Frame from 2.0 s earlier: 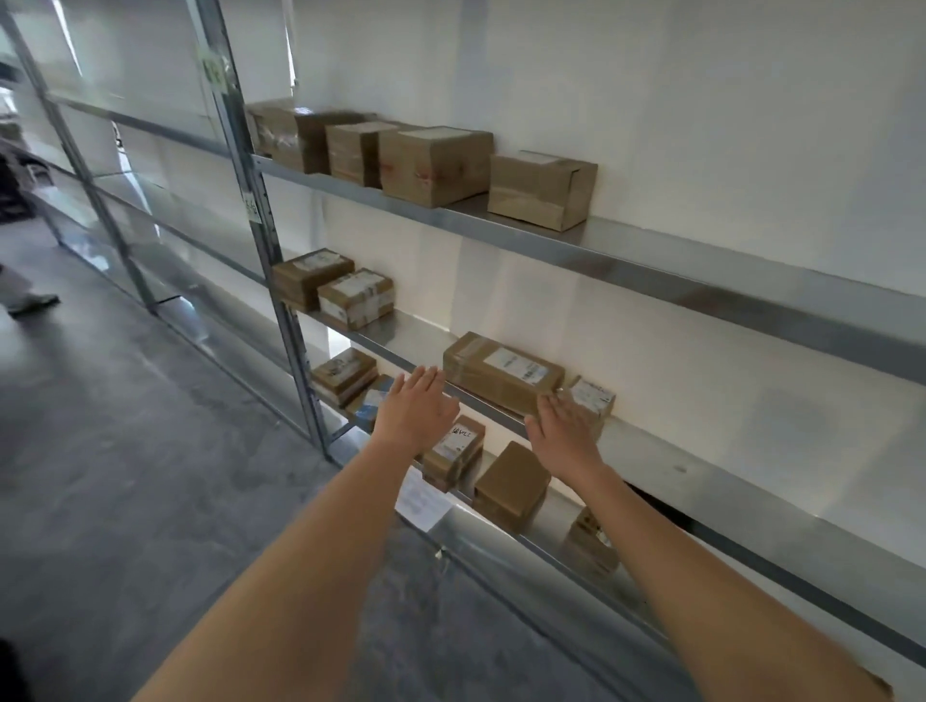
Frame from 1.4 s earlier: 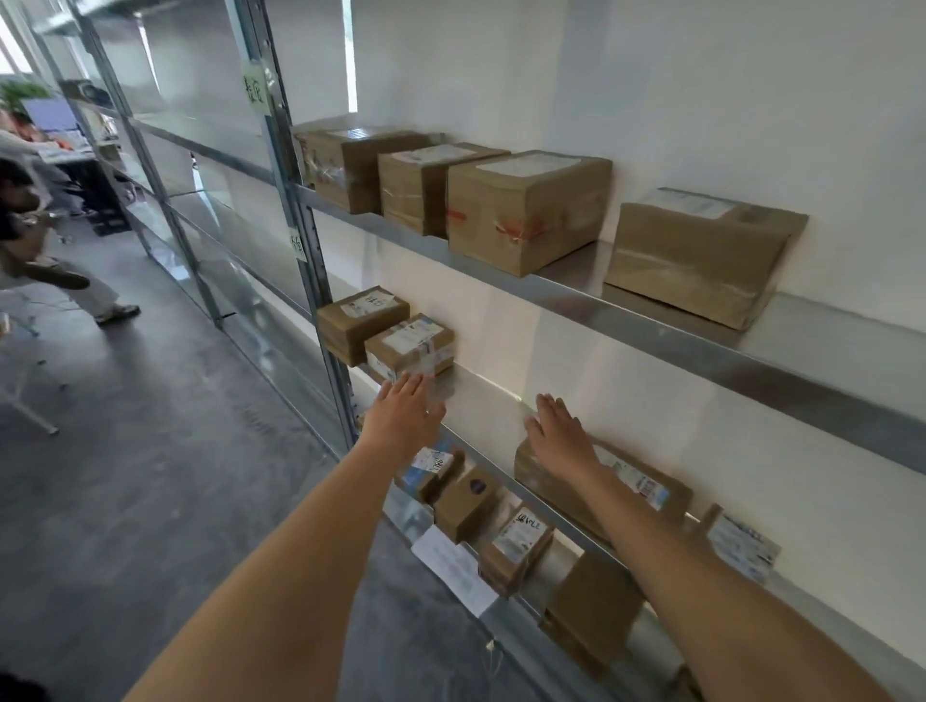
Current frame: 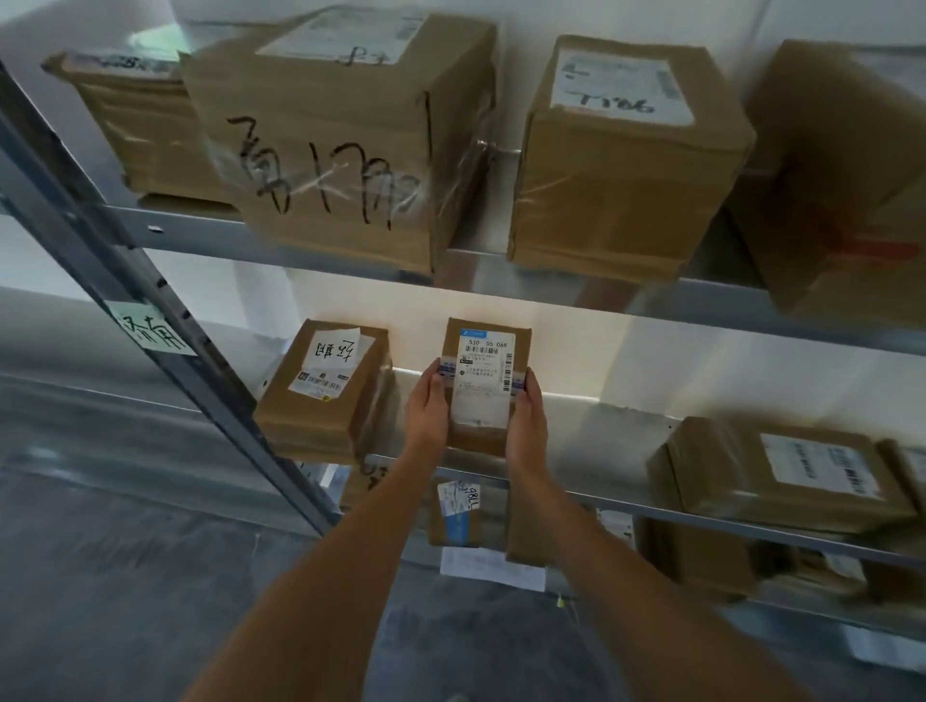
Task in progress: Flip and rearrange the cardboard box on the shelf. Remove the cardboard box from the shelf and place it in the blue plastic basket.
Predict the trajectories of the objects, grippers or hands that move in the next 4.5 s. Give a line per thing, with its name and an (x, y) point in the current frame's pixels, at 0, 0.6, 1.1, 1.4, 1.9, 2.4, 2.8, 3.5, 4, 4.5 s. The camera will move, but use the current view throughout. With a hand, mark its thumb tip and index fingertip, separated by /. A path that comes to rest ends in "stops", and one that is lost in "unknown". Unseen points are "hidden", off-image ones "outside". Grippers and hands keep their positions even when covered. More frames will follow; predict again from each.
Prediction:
taped cardboard box with blue-and-white label: (483, 385) (592, 430) stops
cardboard box with white handwritten note: (324, 388) (324, 388) (324, 388) (333, 388) (391, 407) (408, 406) (432, 419) (432, 415) (462, 412) (673, 494)
left hand: (437, 375)/(447, 366) (547, 406)/(562, 411) (385, 352)/(380, 339) (274, 347)/(274, 351) (345, 370)/(362, 367) (335, 405)/(326, 402) (360, 369)/(344, 369) (368, 385)/(391, 381) (391, 382)/(409, 367) (608, 445)/(637, 452)
right hand: (519, 385)/(513, 369) (639, 417)/(608, 418) (543, 377)/(554, 353) (390, 369)/(404, 360) (414, 386)/(425, 393) (465, 399)/(459, 412) (412, 458)/(457, 445) (460, 407)/(454, 405) (489, 430)/(501, 417) (741, 564)/(764, 544)

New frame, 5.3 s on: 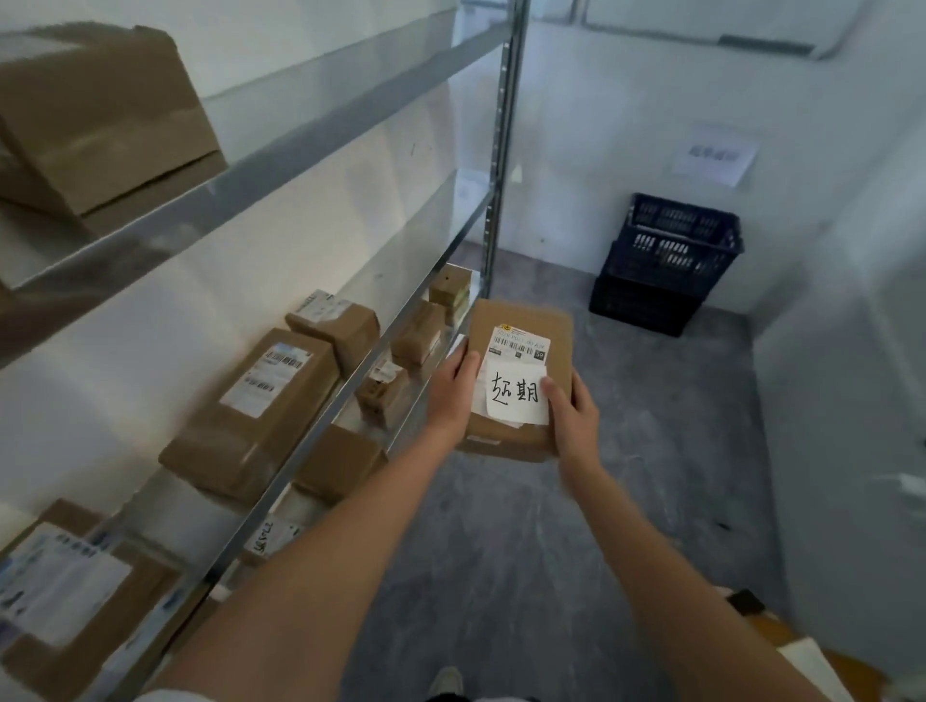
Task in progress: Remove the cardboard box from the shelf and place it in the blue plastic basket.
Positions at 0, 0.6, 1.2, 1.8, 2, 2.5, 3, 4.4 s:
cardboard box with white handwritten note: (517, 379) (635, 305) (669, 244) (707, 205) (716, 199) (715, 180) (739, 175) (760, 178)
left hand: (473, 354)/(490, 352) (597, 287)/(610, 291) (638, 232)/(650, 237) (678, 197)/(680, 196) (688, 191)/(691, 190) (693, 173)/(697, 173) (722, 167)/(723, 168) (747, 170)/(745, 172)
right hand: (544, 382)/(555, 365) (652, 320)/(660, 314) (690, 259)/(691, 257) (727, 218)/(729, 219) (734, 213)/(735, 215) (734, 193)/(735, 196) (756, 188)/(755, 190) (776, 171)/(783, 189)

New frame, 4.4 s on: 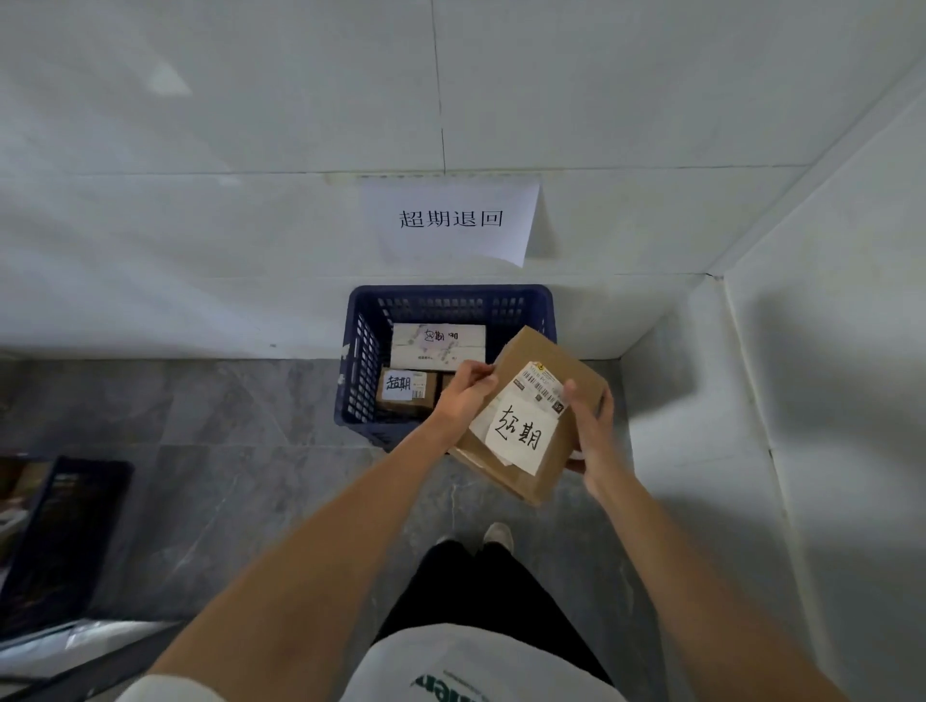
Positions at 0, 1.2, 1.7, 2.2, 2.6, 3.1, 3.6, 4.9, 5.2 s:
cardboard box with white handwritten note: (527, 414) (444, 372) (418, 376) (408, 394) (405, 395) (404, 386) (400, 394) (400, 394) hidden
left hand: (495, 381)/(494, 376) (373, 340)/(373, 369) (366, 341)/(391, 364) (361, 376)/(380, 393) (356, 377)/(367, 388) (364, 362)/(361, 365) (387, 292)/(371, 273) outside unknown
right hand: (562, 385)/(596, 385) (486, 370)/(489, 377) (451, 357)/(457, 375) (451, 367)/(442, 385) (442, 370)/(439, 384) (447, 368)/(438, 383) (414, 293)/(430, 274) outside outside

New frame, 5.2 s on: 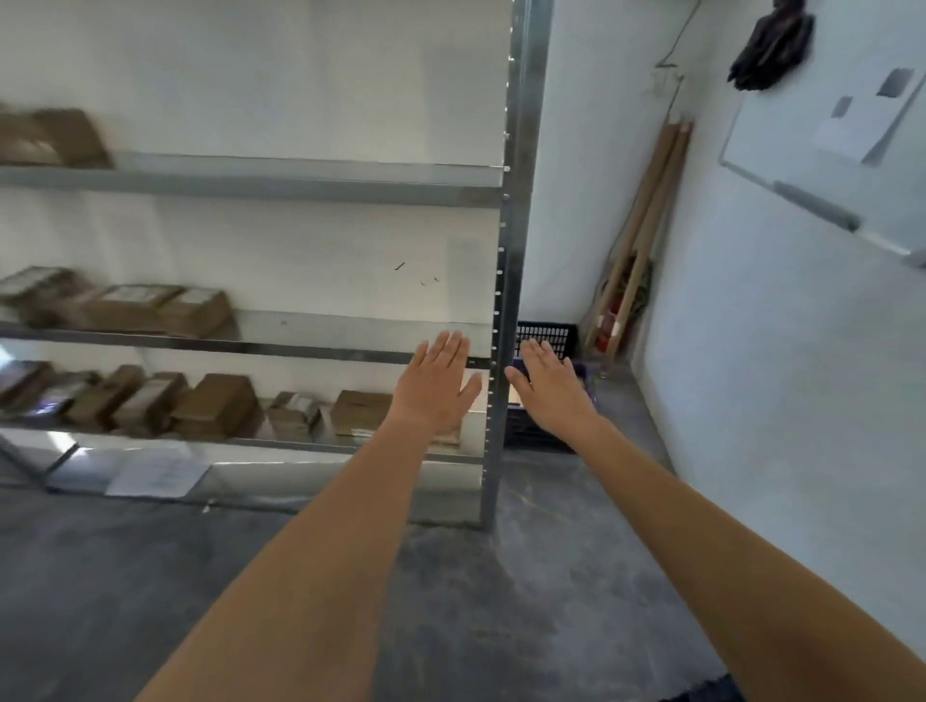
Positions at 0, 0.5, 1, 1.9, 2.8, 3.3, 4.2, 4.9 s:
left hand: (478, 370)/(464, 332) (334, 358)/(321, 329) (346, 380)/(340, 365) (399, 408)/(396, 410) (411, 410)/(414, 422) (412, 411)/(410, 419) (413, 422)/(423, 412) (412, 404)/(418, 412)
right hand: (509, 367)/(525, 340) (374, 366)/(393, 343) (415, 369)/(428, 362) (446, 407)/(457, 406) (454, 405)/(454, 416) (447, 419)/(443, 419) (448, 426)/(449, 421) (454, 409)/(458, 420)

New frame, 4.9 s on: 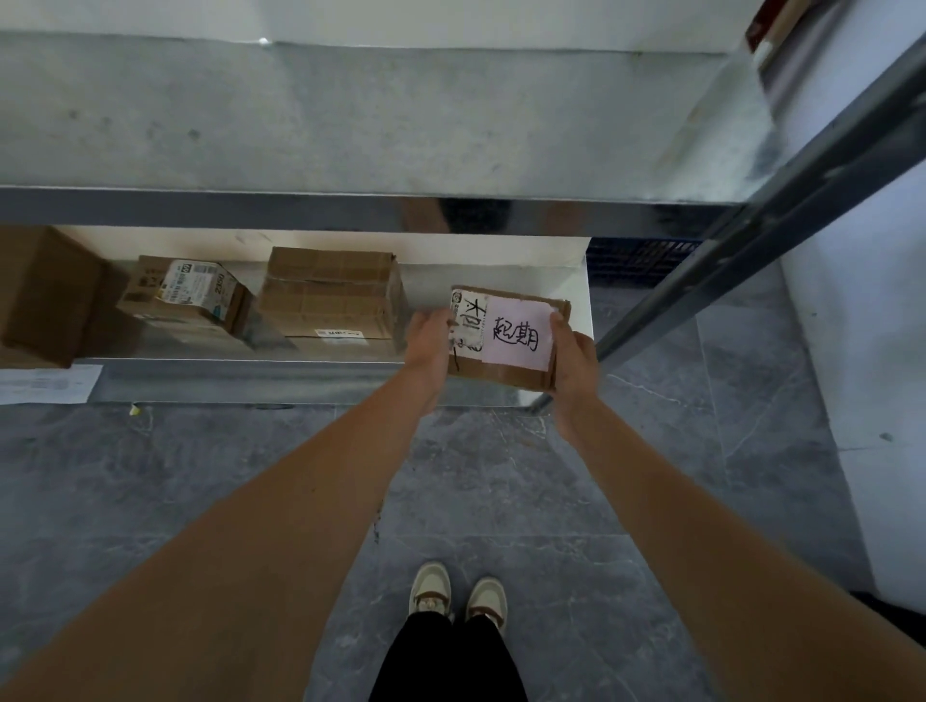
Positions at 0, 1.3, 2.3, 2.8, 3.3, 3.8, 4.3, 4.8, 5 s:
small cardboard box with pink handwritten note: (506, 337) (919, 542) outside outside outside outside outside outside outside
left hand: (449, 310)/(459, 317) outside outside outside outside outside outside outside outside
right hand: (550, 316)/(551, 331) outside outside outside outside outside outside outside outside

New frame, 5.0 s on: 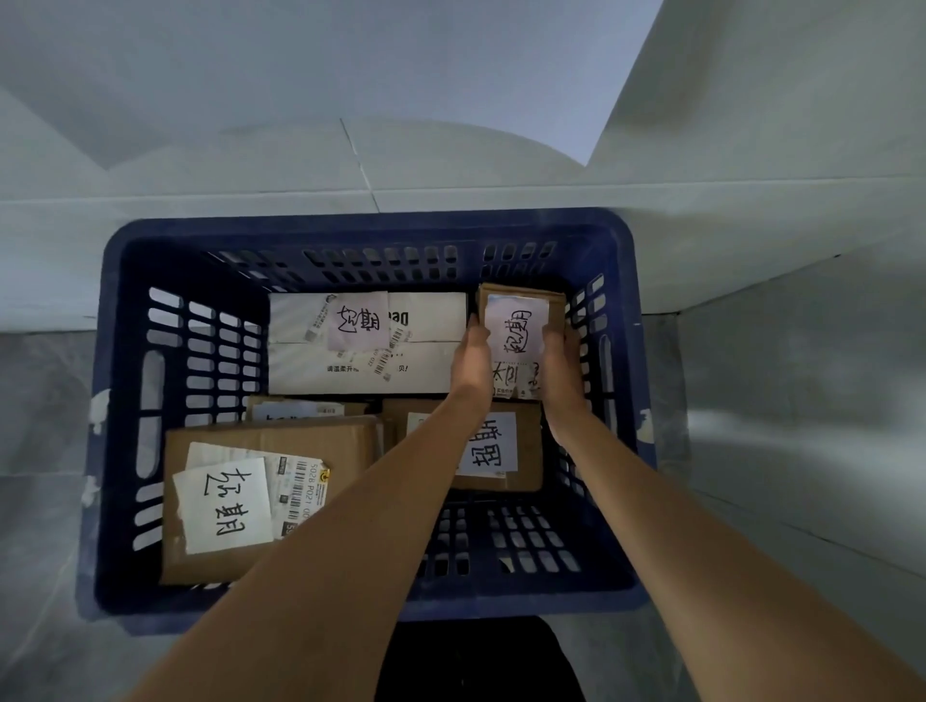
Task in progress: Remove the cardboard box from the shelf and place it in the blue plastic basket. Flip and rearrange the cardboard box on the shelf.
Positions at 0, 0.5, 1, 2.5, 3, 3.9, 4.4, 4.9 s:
left hand: (491, 331)/(498, 330) (487, 347)/(503, 348) (502, 320)/(466, 295) unknown

